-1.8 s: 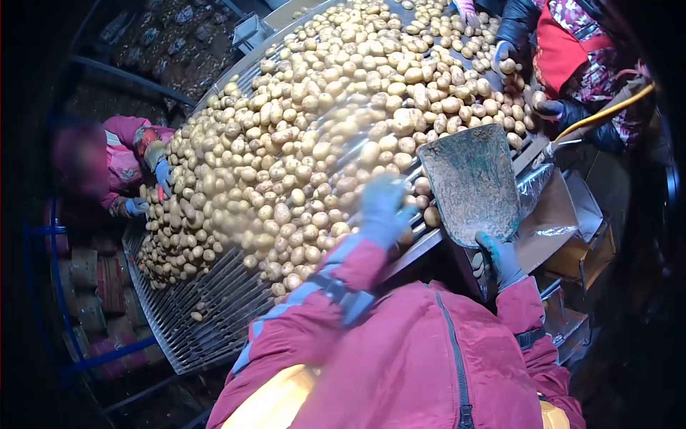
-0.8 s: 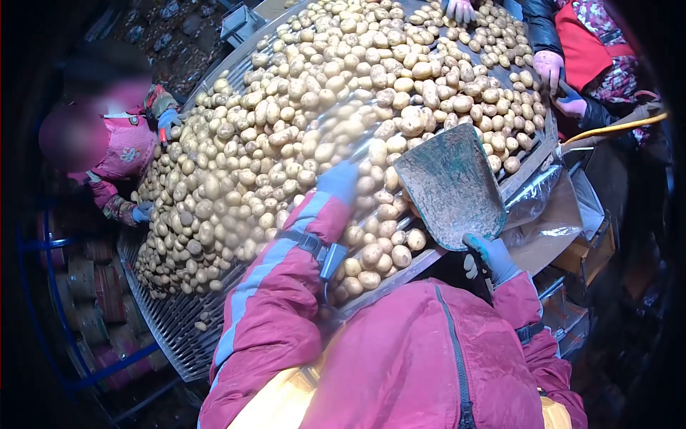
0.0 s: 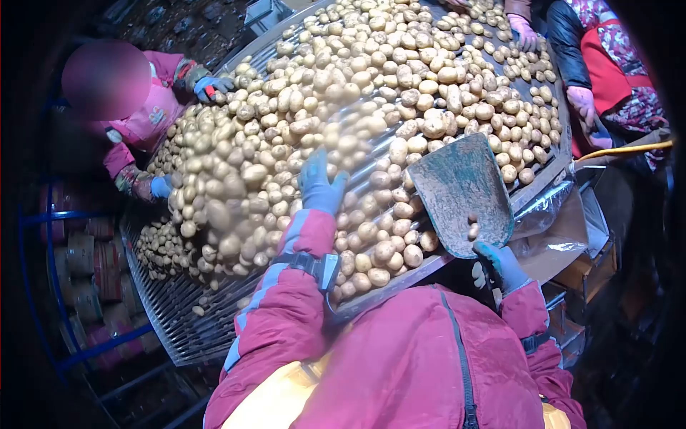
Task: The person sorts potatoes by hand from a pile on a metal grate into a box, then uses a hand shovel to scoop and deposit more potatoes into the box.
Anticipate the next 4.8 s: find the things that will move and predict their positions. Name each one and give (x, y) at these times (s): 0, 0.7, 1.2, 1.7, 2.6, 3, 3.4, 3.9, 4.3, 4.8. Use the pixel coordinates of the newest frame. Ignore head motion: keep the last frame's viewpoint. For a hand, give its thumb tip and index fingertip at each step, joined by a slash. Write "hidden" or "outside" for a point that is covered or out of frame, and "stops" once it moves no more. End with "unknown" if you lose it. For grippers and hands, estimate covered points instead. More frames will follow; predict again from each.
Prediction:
green metal hand shovel: (463, 195) (464, 195) (466, 191) (464, 184) (459, 180) (460, 182) (458, 179) (480, 166) (475, 166) (476, 175)
bunch of small potatoes: (473, 228) (465, 221) (464, 217) (462, 209) (461, 205) (464, 208) (463, 204) (478, 197) (471, 189) (473, 197)
left hand: (344, 176)/(320, 150) (295, 141)/(302, 141) (342, 110)/(338, 91) (363, 131)/(353, 112) (363, 128)/(363, 126) (364, 138)/(361, 127) (366, 100)/(354, 89) (399, 109)/(378, 82) (387, 129)/(383, 114) (366, 119)/(366, 110)
right hand: (478, 245)/(474, 257) (479, 245)/(475, 258) (478, 241)/(474, 255) (478, 233)/(476, 247) (476, 229)/(474, 244) (480, 231)/(477, 250) (482, 226)/(480, 246) (497, 222)/(495, 242) (492, 220)/(487, 237) (493, 229)/(488, 248)

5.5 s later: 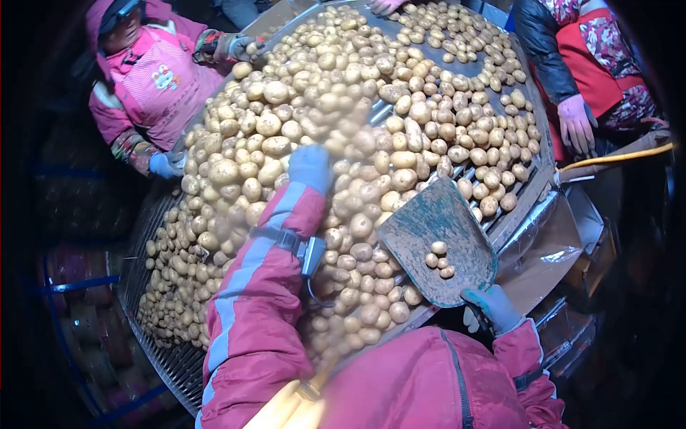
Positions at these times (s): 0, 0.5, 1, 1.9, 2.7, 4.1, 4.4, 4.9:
green metal hand shovel: (439, 241) (442, 248) (454, 255) (519, 270) (500, 266) (491, 233) (486, 238) (476, 240)
bunch of small potatoes: (439, 260) (443, 267) (453, 274) hidden (498, 287) (490, 253) (487, 259) (480, 260)
left hand: (327, 161)/(324, 154) (328, 155)/(324, 149) (340, 162)/(341, 159) (604, 351)/(606, 337) (362, 209)/(340, 182) (361, 163)/(353, 148) (370, 155)/(363, 145) (365, 162)/(359, 151)
right hand: (466, 290)/(467, 312) (466, 299)/(467, 320) (474, 306)/(475, 327) (505, 342)/(493, 349) (506, 313)/(498, 331) (503, 289)/(496, 301) (500, 293)/(495, 304) (495, 291)/(489, 311)

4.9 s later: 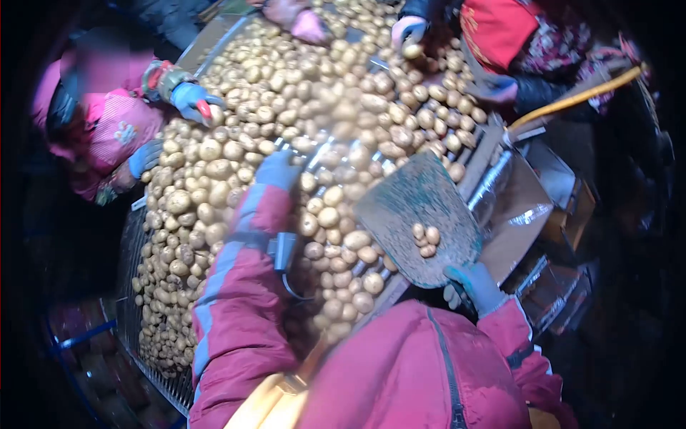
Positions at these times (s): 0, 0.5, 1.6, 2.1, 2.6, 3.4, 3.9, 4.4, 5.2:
green metal hand shovel: (419, 220) (428, 213) (428, 224) (430, 223) (432, 223) (433, 224) (432, 223) (430, 216) (427, 215)
left hand: (299, 165)/(292, 156) (362, 188)/(352, 161) (332, 154)/(329, 150) (374, 146)/(373, 128) (316, 108)/(314, 97) (338, 121)/(337, 116) (361, 143)/(359, 132) (376, 159)/(374, 142) (323, 106)/(324, 97)

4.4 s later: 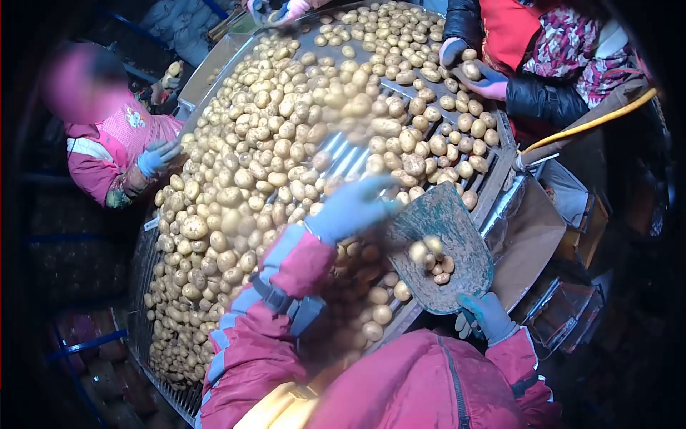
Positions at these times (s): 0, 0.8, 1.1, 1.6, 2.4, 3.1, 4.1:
green metal hand shovel: (441, 248) (438, 247) (438, 248) (439, 252) (466, 271) (503, 311) (474, 237)
bunch of small potatoes: (439, 266) (441, 268) (442, 270) (442, 273) (475, 294) (500, 310) (475, 256)
left hand: (386, 193)/(384, 175) (333, 132)/(334, 123) (329, 131)/(328, 126) (360, 157)/(357, 153) (490, 293)/(489, 283) (589, 324)/(594, 303) (394, 184)/(364, 156)
right hand: (461, 298)/(461, 319) (461, 295)/(458, 323) (461, 298)/(456, 326) (459, 302)/(458, 327) (469, 331)/(465, 342) (498, 337)/(488, 340) (488, 291)/(482, 306)

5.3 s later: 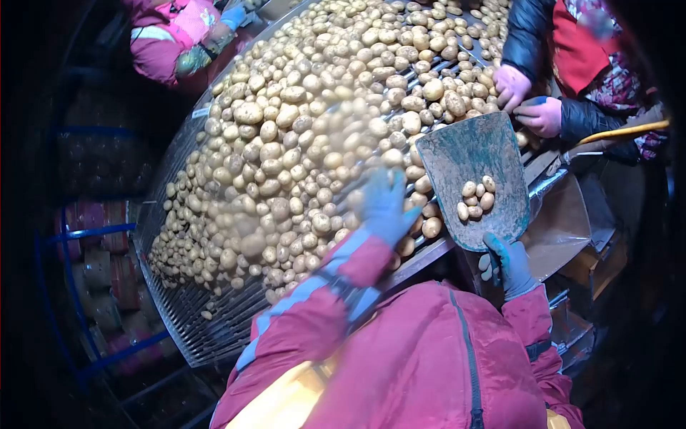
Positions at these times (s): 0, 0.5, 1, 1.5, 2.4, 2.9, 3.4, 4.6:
green metal hand shovel: (475, 179) (473, 187) (456, 186) (449, 197) (453, 207) (459, 209) (463, 208) (466, 212)
bunch of small potatoes: (476, 198) (474, 205) (459, 206) (454, 215) (462, 222) (467, 227) (470, 222) (473, 225)
left hand: (414, 204)/(401, 169) (328, 186)/(324, 171) (352, 195)/(345, 181) (353, 179)/(341, 165) (369, 167)/(369, 159) (389, 175)/(387, 165) (385, 221)/(385, 193) (343, 233)/(352, 218)
right hand: (489, 234)/(484, 253) (488, 241)/(484, 256) (475, 241)/(472, 253) (470, 249)/(469, 263) (475, 258)/(473, 274) (478, 261)/(476, 275) (482, 257)/(480, 270) (485, 262)/(483, 276)

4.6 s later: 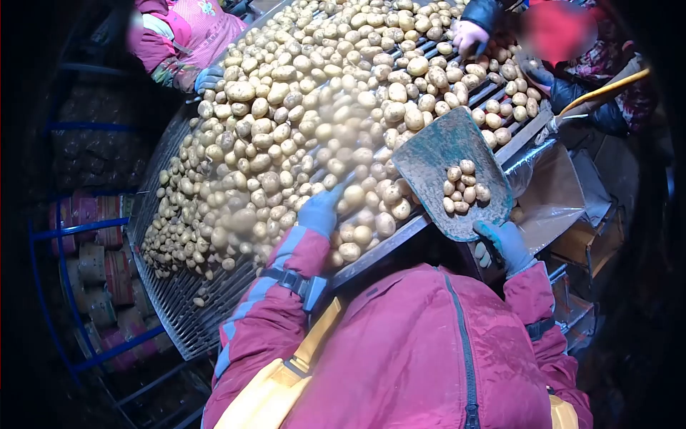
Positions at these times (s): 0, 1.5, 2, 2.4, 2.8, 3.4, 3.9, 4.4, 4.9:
green metal hand shovel: (454, 174) (454, 194) (458, 192) (457, 190) (463, 199) (450, 186) (480, 203) (463, 177) (416, 170)
bunch of small potatoes: (463, 187) (464, 209) (466, 207) (471, 213) (469, 218) (475, 223) (480, 227) (467, 203) (421, 194)
left hand: (332, 203)/(341, 188) (337, 207)/(332, 200) (457, 203)/(453, 179) (468, 198)/(467, 181) (455, 161)/(449, 146) (478, 228)/(481, 217) (382, 178)/(359, 152) (394, 193)/(377, 171) (300, 156)/(294, 153)
right hand: (478, 223)/(477, 240) (475, 244)/(472, 258) (475, 242)/(473, 263) (476, 241)/(471, 260) (479, 240)/(472, 260) (476, 244)/(471, 265) (496, 250)/(493, 274) (485, 234)/(480, 250) (439, 225)/(437, 241)

